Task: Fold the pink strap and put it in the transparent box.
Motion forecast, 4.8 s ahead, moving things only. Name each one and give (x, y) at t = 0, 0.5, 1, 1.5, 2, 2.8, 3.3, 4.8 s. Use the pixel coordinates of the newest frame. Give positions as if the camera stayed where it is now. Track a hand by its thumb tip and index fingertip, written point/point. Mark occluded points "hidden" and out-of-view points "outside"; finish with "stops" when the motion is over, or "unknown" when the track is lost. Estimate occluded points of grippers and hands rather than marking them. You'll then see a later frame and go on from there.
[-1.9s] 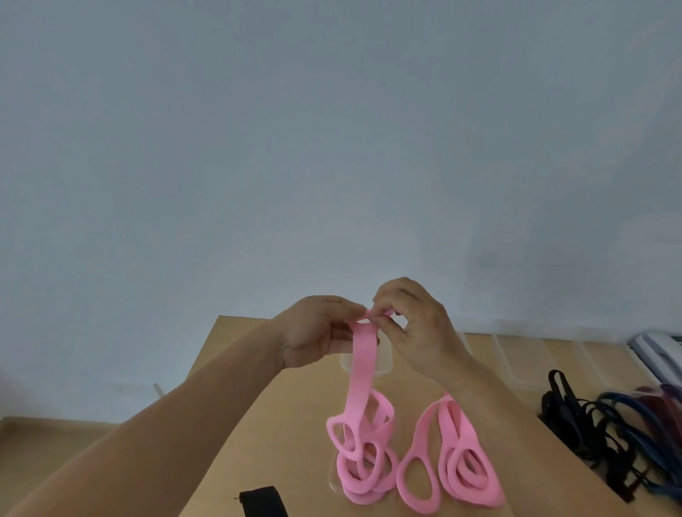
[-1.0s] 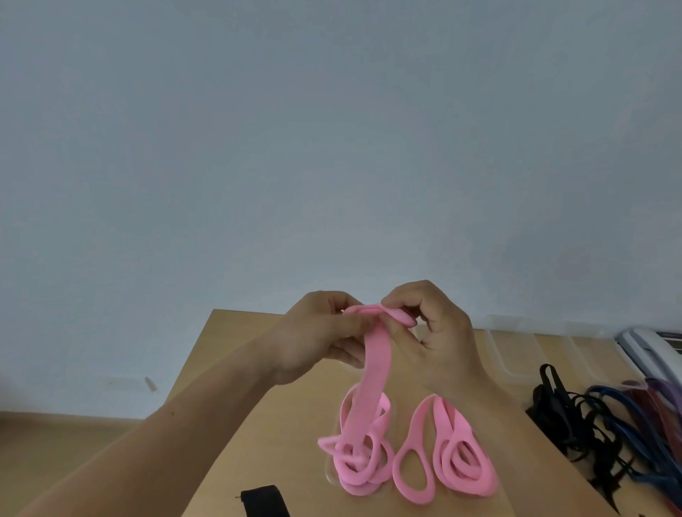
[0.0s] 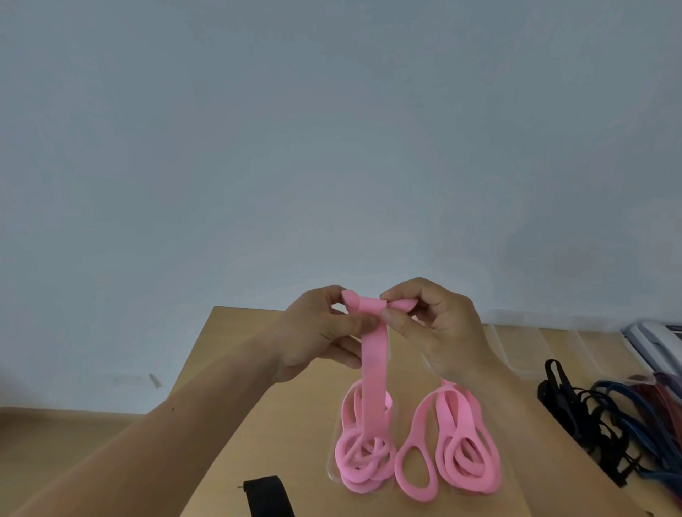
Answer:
pink strap with loop handles: (374, 352) (373, 343) (374, 339) (374, 341) (381, 336) (380, 325) (382, 324) (348, 324)
left hand: (375, 324)/(372, 318) (372, 326)/(372, 302) (371, 324)/(371, 320) (374, 320)/(374, 303) (382, 325)/(376, 317) (371, 335)/(376, 295) (374, 318)/(379, 314) (343, 339)/(338, 297)
right hand: (382, 313)/(381, 300) (388, 316)/(386, 281) (378, 309)/(383, 294) (389, 320)/(392, 299) (390, 316)/(394, 295) (388, 313)/(386, 302) (376, 336)/(382, 306) (348, 322)/(349, 306)

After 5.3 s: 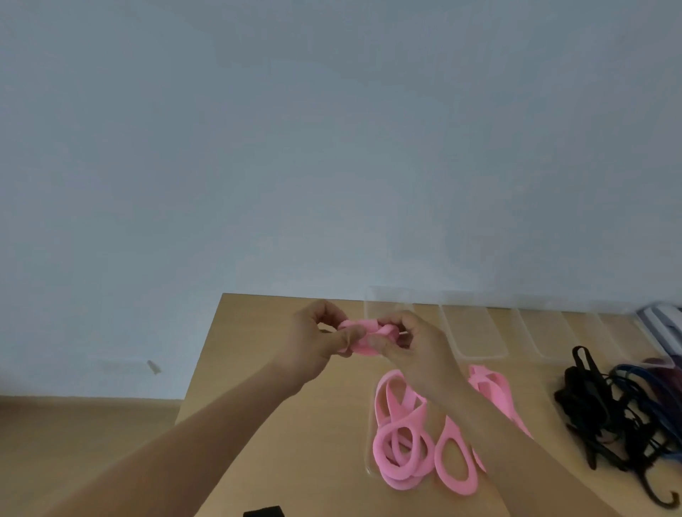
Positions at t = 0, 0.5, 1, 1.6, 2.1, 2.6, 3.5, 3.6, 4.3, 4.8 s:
pink strap with loop handles: (367, 333) (399, 306) (387, 297) (385, 305) (386, 305) (387, 304) (387, 307) (387, 307) (387, 307) hidden
pink strap with loop handles: (401, 430) (401, 430) (401, 430) (401, 430) (401, 430) (401, 430) (401, 430) (395, 421) (417, 382) (425, 334)
left hand: (360, 333)/(344, 330) (392, 306)/(386, 298) (377, 298)/(378, 292) (375, 308)/(377, 303) (376, 312)/(378, 305) (375, 307)/(381, 299) (367, 408)/(372, 385) (368, 411)/(373, 388) (425, 376)/(420, 326) (430, 291)/(437, 308)
right hand: (366, 340)/(375, 324) (404, 305)/(405, 300) (396, 296)/(391, 291) (392, 310)/(393, 304) (392, 311)/(393, 302) (391, 308)/(390, 299) (405, 422)/(410, 412) (408, 428)/(415, 423) (444, 333)/(442, 336) (471, 295)/(467, 290)

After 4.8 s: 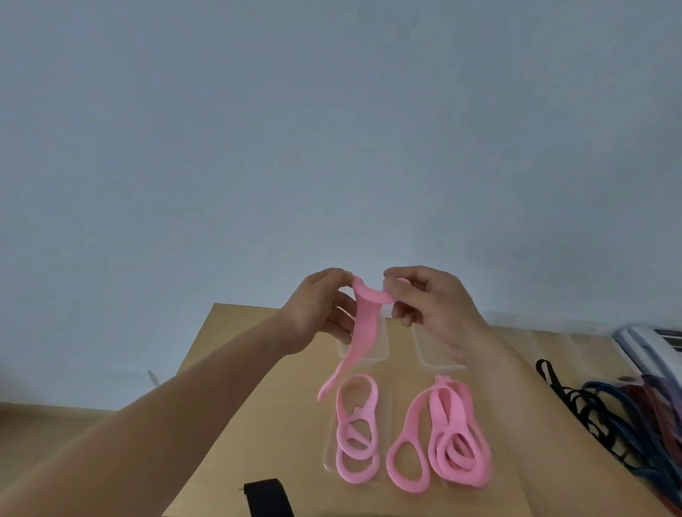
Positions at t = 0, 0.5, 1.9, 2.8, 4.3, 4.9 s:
pink strap with loop handles: (365, 327) (371, 369) (371, 328) (371, 329) (367, 339) (362, 339)
left hand: (353, 281)/(365, 299) (368, 273)/(382, 291) (369, 281)/(376, 288) (363, 281)/(381, 288) (368, 294)/(376, 295) (365, 299)/(361, 298)
right hand: (382, 283)/(383, 280) (385, 265)/(381, 274) (380, 281)/(382, 285) (374, 273)/(372, 269) (371, 301)/(373, 284) (373, 283)/(374, 280)

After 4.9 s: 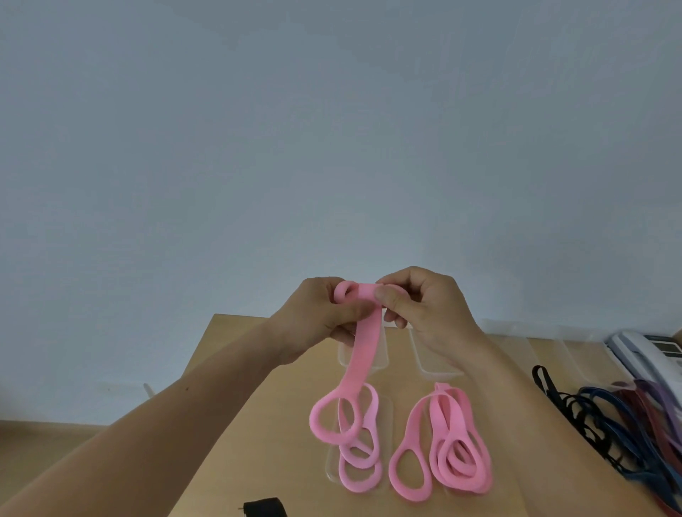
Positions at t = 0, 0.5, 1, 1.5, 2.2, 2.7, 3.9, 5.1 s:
pink strap with loop handles: (364, 346) (357, 343) (367, 319) (371, 322) (373, 310) (374, 313) (373, 304) (342, 304)
left hand: (369, 307)/(364, 306) (361, 301)/(360, 296) (366, 318)/(361, 311) (373, 310)/(370, 299) (370, 317)/(370, 304) (378, 303)/(374, 306) (369, 303)/(373, 291) (331, 290)/(333, 290)
right hand: (375, 291)/(377, 289) (363, 314)/(365, 291) (372, 305)/(373, 287) (381, 316)/(383, 296) (383, 306)/(390, 279) (383, 320)/(383, 285) (373, 317)/(379, 278) (345, 300)/(347, 279)

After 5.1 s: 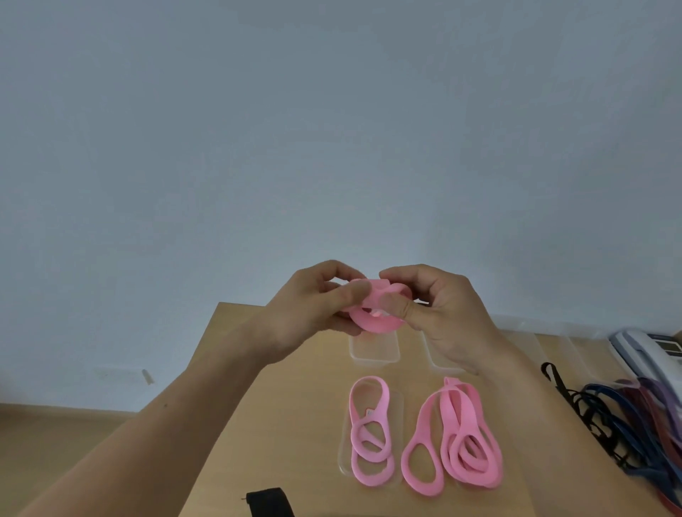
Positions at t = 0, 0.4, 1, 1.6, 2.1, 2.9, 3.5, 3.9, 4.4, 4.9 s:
pink strap with loop handles: (376, 303) (287, 284) (278, 285) (395, 280) (397, 289) (387, 290) (387, 288) (389, 288) (391, 286) (384, 286)
left hand: (368, 288)/(364, 287) (338, 296)/(322, 288) (332, 318)/(315, 307) (374, 319)/(362, 317) (371, 330)/(362, 327) (362, 331)/(364, 325) (359, 331)/(357, 327) (354, 339)/(355, 330) (360, 337)/(364, 332) (358, 322)/(365, 306)
right hand: (382, 299)/(380, 276) (350, 294)/(362, 286) (343, 311)/(349, 297) (386, 325)/(380, 315) (379, 331)/(377, 328) (378, 327)/(378, 328) (380, 330)/(379, 331) (377, 333)/(379, 332) (378, 328)/(381, 330) (382, 322)/(380, 312)

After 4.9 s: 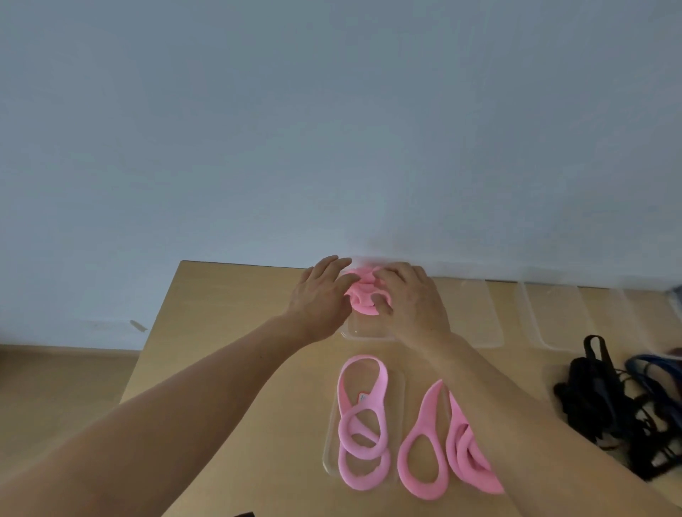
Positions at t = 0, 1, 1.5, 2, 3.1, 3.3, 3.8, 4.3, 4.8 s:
pink strap with loop handles: (365, 298) (390, 461) stops
light pink strap with loop handles: (363, 420) (357, 421) (368, 416) (404, 385) (406, 329) (409, 344) (377, 394) (390, 352) (382, 401)
left hand: (348, 294)/(358, 270) (331, 413)/(340, 379) (374, 322)/(374, 341) (423, 251)/(421, 274) (404, 288)/(404, 293) (397, 286)/(419, 269) (405, 279)/(415, 272) (401, 295)/(401, 305) (403, 311)/(404, 304)
right hand: (379, 295)/(378, 279) (371, 415)/(373, 422) (417, 317)/(415, 339) (457, 236)/(458, 239) (443, 275)/(444, 280) (441, 277)/(438, 287) (441, 282)/(436, 273) (435, 279)/(424, 275) (419, 318)/(414, 303)

